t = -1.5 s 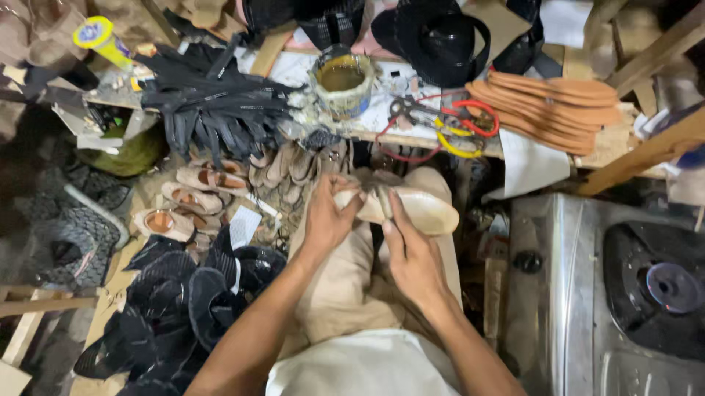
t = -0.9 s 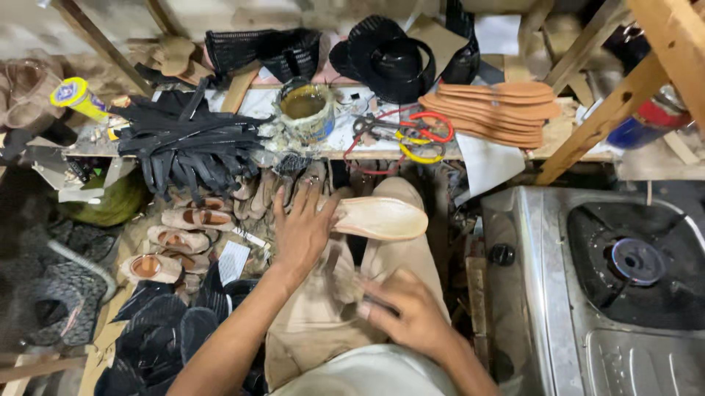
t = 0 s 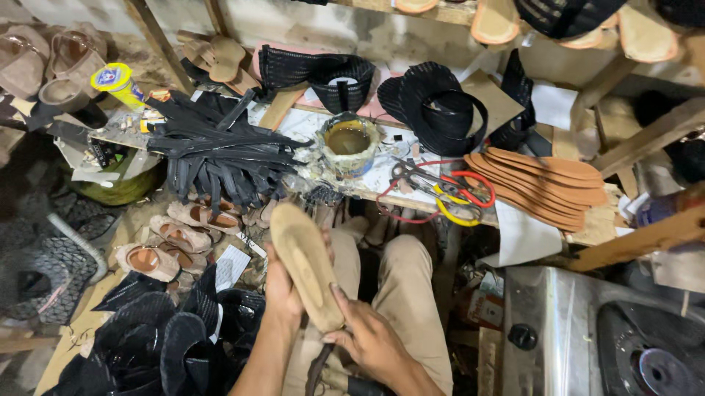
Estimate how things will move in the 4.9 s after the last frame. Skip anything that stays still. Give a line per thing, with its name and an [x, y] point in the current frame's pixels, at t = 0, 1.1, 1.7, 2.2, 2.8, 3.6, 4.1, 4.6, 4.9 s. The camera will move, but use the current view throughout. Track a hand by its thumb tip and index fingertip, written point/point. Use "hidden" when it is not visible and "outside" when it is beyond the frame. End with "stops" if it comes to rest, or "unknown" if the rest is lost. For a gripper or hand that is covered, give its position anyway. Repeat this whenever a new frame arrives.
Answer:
wooden shoe last with insole: [305, 267] [308, 279] [379, 253] [368, 272] [364, 268] stops
hammer with black grip: [336, 378] [336, 378] [336, 378] [336, 378] [339, 374] [466, 324] [463, 315] [473, 319] [445, 316]
left hand: [268, 232]/[315, 220] [282, 249]/[312, 238] [402, 283]/[431, 237] [416, 307]/[420, 252] [411, 303]/[412, 254] [411, 301]/[413, 252] [410, 280]/[407, 270] [409, 281]/[401, 255] [410, 280]/[402, 250]
right hand: [329, 342]/[336, 292] [417, 169]/[414, 167] [472, 250]/[475, 246] [430, 281]/[431, 276] [364, 356]/[376, 326] [453, 336]/[475, 308] [444, 327]/[463, 294] [449, 329]/[467, 299] [440, 323]/[456, 297]

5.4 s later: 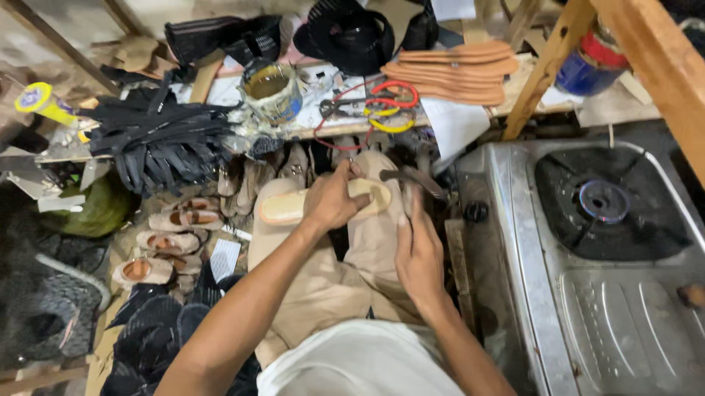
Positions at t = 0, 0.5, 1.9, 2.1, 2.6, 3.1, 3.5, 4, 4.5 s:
wooden shoe last with insole: [325, 202] [322, 197] [457, 189] [570, 190] [609, 178] [426, 173] [326, 207] [339, 198] [307, 208]
hammer with black grip: [411, 202] [347, 293] [332, 307] stops
left hand: [370, 198]/[353, 174] [352, 225]/[366, 179] [394, 170]/[386, 145] [331, 186]/[341, 180] [333, 199]/[341, 193] [412, 246]/[406, 193] [301, 228]/[298, 202] [314, 228]/[300, 191] [243, 339]/[222, 347]
right hand: [400, 220]/[410, 189] [351, 312]/[348, 283] [472, 234]/[460, 213] [597, 199]/[581, 195] [669, 176]/[650, 170] [479, 203]/[457, 185] [410, 193]/[402, 193] [430, 197]/[430, 187] [418, 162]/[424, 155]

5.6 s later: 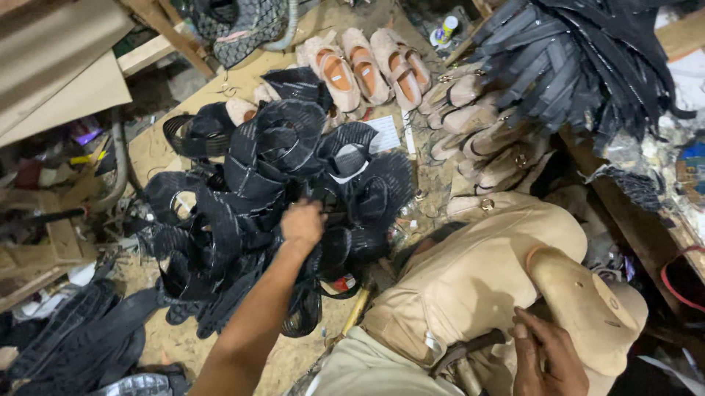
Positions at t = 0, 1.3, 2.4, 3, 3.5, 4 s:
black striped mesh shoe upper: [363, 198] [513, 292] [440, 197] [412, 173] stops
black striped mesh shoe upper: hidden hidden hidden [307, 247] [309, 242] [288, 225]
left hand: [327, 217]/[318, 211] [387, 300]/[385, 300] [340, 181]/[355, 186] [385, 197]/[382, 195] [331, 211]/[327, 200] [238, 206]/[262, 209]
right hand: [518, 331]/[524, 315] [559, 273]/[560, 251] [585, 311]/[578, 279] [546, 223]/[542, 195] [519, 335]/[512, 312] [460, 263]/[459, 231]

